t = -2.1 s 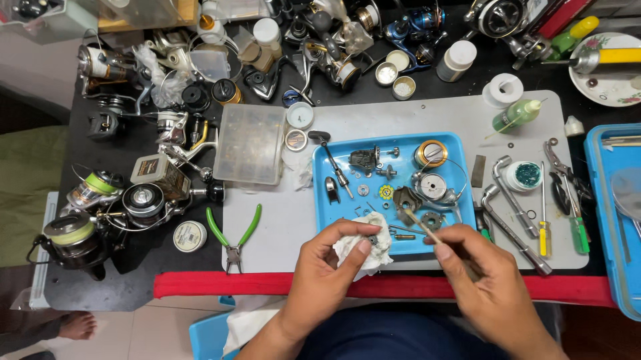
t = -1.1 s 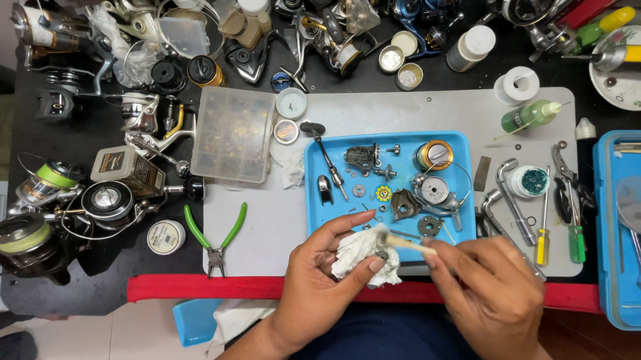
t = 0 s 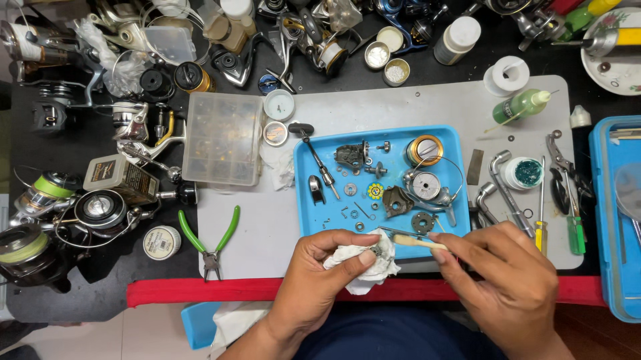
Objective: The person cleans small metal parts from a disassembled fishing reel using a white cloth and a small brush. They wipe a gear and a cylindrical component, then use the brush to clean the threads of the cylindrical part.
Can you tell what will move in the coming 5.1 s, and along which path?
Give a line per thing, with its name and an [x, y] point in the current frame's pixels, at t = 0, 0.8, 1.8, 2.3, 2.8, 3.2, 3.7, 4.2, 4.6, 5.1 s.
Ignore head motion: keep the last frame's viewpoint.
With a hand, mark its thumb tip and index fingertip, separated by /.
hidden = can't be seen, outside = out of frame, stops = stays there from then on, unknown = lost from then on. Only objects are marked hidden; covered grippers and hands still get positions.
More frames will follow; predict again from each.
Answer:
white cloth: [365, 262] [375, 276] [378, 242] [362, 249] [356, 251] [355, 250] [360, 251] [381, 266] [375, 275] [377, 258]
small cream-handled brush: [427, 244] [449, 257] [463, 264] [447, 268] [407, 278] [412, 278] [413, 286] [452, 260] [452, 276] [453, 276]
small gray metal gear: [377, 251] hidden [388, 266] [375, 270] [373, 275] [374, 273] [376, 277] [388, 289] hidden hidden
left hand: [373, 257]/[375, 240] [388, 283]/[382, 222] [388, 276]/[385, 245] [372, 277]/[372, 266] [372, 281]/[370, 262] [369, 278]/[367, 267] [371, 278]/[370, 270] [381, 296]/[383, 268] [385, 302]/[383, 279] [379, 282]/[388, 277]
right hand: [439, 246]/[437, 237] [412, 264]/[396, 240] [400, 273]/[415, 269] [454, 292]/[444, 252] [411, 284]/[412, 267] [420, 282]/[425, 268] [418, 288]/[422, 272] [417, 270]/[398, 264] [393, 297]/[389, 294] [396, 280]/[399, 279]

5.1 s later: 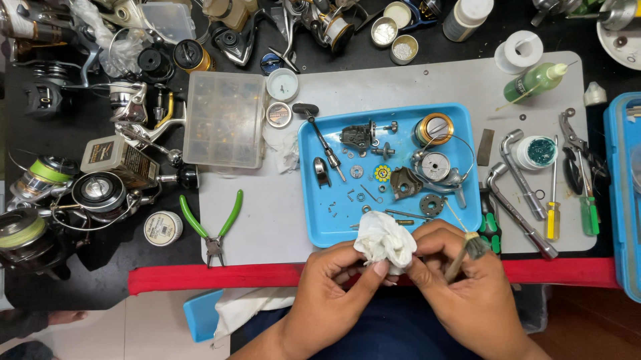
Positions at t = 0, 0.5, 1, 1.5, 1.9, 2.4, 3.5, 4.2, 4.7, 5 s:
white cloth: [385, 240] [372, 233] [379, 235] [376, 237] [387, 241] [366, 234] [302, 201] [331, 194] [366, 226] [392, 245]
small cream-handled brush: [464, 256] [479, 270] [464, 246] [456, 289] [474, 241] [480, 233] [436, 227] [458, 233] [484, 251] [486, 284]
small gray metal gear: hidden hidden [389, 259] [393, 262] [420, 254] [428, 242] hidden hidden hidden hidden
brass threaded cylindrical part: [404, 222] [404, 222] [404, 222] [404, 222] [404, 222] [404, 222] [404, 222] [405, 237] [400, 248] [397, 265]
left hand: [387, 263]/[396, 259] [383, 258]/[382, 246] [385, 265]/[385, 246] [384, 266]/[387, 251] [391, 266]/[393, 253] [365, 256]/[369, 240] [282, 213]/[283, 206] [313, 219]/[317, 199] [361, 236]/[366, 217] [377, 258]/[390, 258]
right hand: [404, 261]/[407, 260] [404, 265]/[415, 258] [410, 260]/[409, 254] [398, 275]/[395, 252] [429, 253]/[421, 254] [437, 246]/[429, 241] [430, 242]/[425, 229] [411, 248]/[417, 245] [401, 261]/[393, 238] [399, 275]/[407, 265]

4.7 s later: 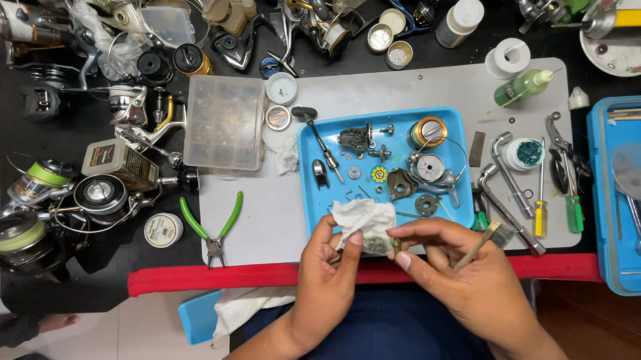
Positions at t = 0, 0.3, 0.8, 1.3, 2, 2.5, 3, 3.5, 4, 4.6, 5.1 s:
white cloth: [365, 224] [389, 242] [399, 275] [391, 318] [401, 317] [400, 307] [402, 307] [400, 296] [397, 308] [406, 319] [403, 335]
small cream-handled brush: [477, 247] [479, 278] [471, 313] [450, 345] outside [441, 336] [435, 345] outside [434, 358] [456, 344] [431, 345]
brass threaded cylindrical part: [397, 245] [394, 260] [392, 284] [385, 318] [390, 318] [389, 313] [386, 316] [385, 310] [392, 322] [399, 315] [397, 328]
left hand: [360, 234]/[364, 215] [375, 255]/[388, 255] [384, 290]/[393, 289] [376, 333]/[390, 334] [381, 334]/[397, 323] [379, 334]/[393, 312] [378, 339]/[387, 310] [380, 333]/[389, 298] [385, 321]/[394, 321] [390, 333]/[399, 333] [387, 341]/[402, 330]
right hand: [398, 258]/[391, 236] [396, 271]/[404, 262] [404, 309]/[410, 291] [471, 354]/[476, 355] outside [457, 341]/[474, 353] [449, 349]/[464, 355] outside/[435, 347] outside/[413, 356] [410, 348]/[413, 336] [434, 348]/[454, 342]

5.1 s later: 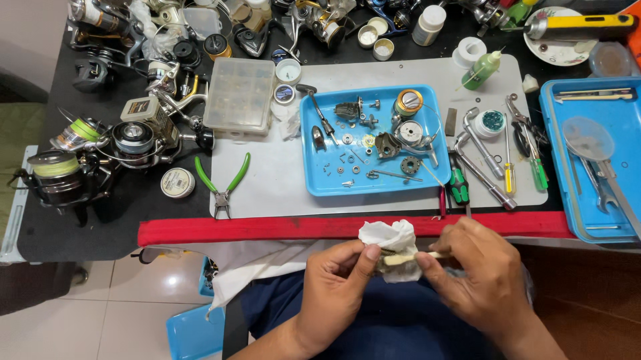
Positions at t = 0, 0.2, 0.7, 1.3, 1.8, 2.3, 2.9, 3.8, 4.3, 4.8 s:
white cloth: [392, 247] [394, 246] [397, 244] [394, 233] [369, 166] [380, 67] [366, 32] [369, 54] [366, 59] [373, 52]
small cream-handled brush: [417, 257] [433, 240] [421, 254] [424, 240] [483, 163] [475, 128] hidden hidden hidden hidden
left hand: [377, 250]/[391, 246] [380, 247]/[390, 257] [382, 252]/[395, 242] [380, 248]/[390, 229] [355, 180]/[367, 166] [364, 80]/[375, 60] [351, 55]/[361, 43] [359, 70]/[334, 55] [361, 67]/[348, 34] [378, 65]/[378, 55]
right hand: [418, 256]/[437, 255] [435, 238]/[459, 246] [421, 253]/[449, 256] [425, 243]/[448, 247] [487, 186]/[486, 163] [465, 155]/[465, 140] [386, 44]/[383, 28] [388, 59]/[391, 49] [380, 74]/[386, 61] [377, 72]/[387, 61]

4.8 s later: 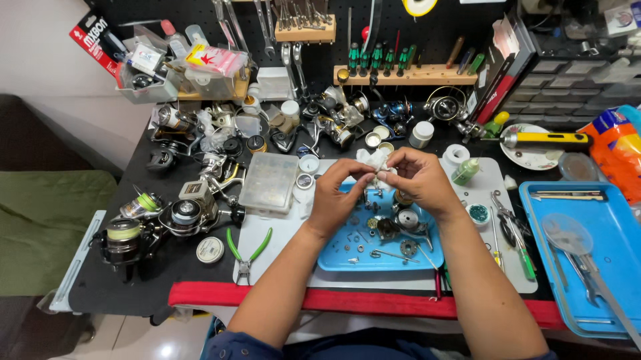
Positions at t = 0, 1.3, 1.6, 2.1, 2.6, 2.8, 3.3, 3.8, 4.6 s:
white cloth: [375, 164] [376, 175] [378, 183] [380, 186] [377, 187] [381, 189] [384, 187] [377, 183] [375, 189]
brass threaded cylindrical part: hidden [379, 179] [383, 186] [380, 188] [382, 189] [384, 192] [384, 184] [377, 184] [378, 189]
left hand: [377, 175]/[377, 169] [374, 180]/[373, 173] [379, 187]/[378, 181] [366, 174]/[365, 180] [378, 183]/[378, 192] [379, 191]/[380, 191] [373, 184]/[373, 189] [367, 181]/[368, 195] [373, 185]/[372, 197]
right hand: [379, 177]/[386, 169] [386, 182]/[388, 174] [384, 190]/[391, 183] [388, 187]/[392, 181] [381, 190]/[389, 188] [389, 195]/[396, 194] [395, 184]/[398, 181] [391, 184]/[392, 177] [378, 193]/[386, 188]

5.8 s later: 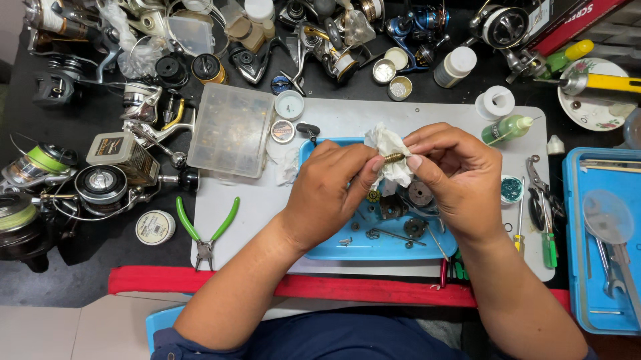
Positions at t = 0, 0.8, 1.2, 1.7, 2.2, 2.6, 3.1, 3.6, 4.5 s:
white cloth: [390, 156] [384, 164] [390, 164] [401, 153] [386, 148] [399, 149] [403, 148] [386, 148] [398, 161]
brass threaded cylindrical part: [394, 158] [389, 166] [394, 162] [399, 157] [391, 156] [385, 148] [384, 153] [391, 161] [399, 168]
left hand: [382, 161]/[379, 168] [384, 163]/[380, 182] [390, 166]/[388, 179] [388, 165]/[386, 169] [384, 162]/[380, 163] [373, 155]/[371, 160] [378, 161]/[375, 159] [387, 164]/[384, 166] [387, 170]/[394, 167]
right hand: [405, 154]/[413, 149] [392, 165]/[400, 157] [393, 167]/[406, 167] [414, 148]/[424, 148] [396, 160]/[405, 145] [415, 144]/[423, 140] [419, 145]/[425, 138] [398, 164]/[405, 149] [405, 161]/[416, 160]

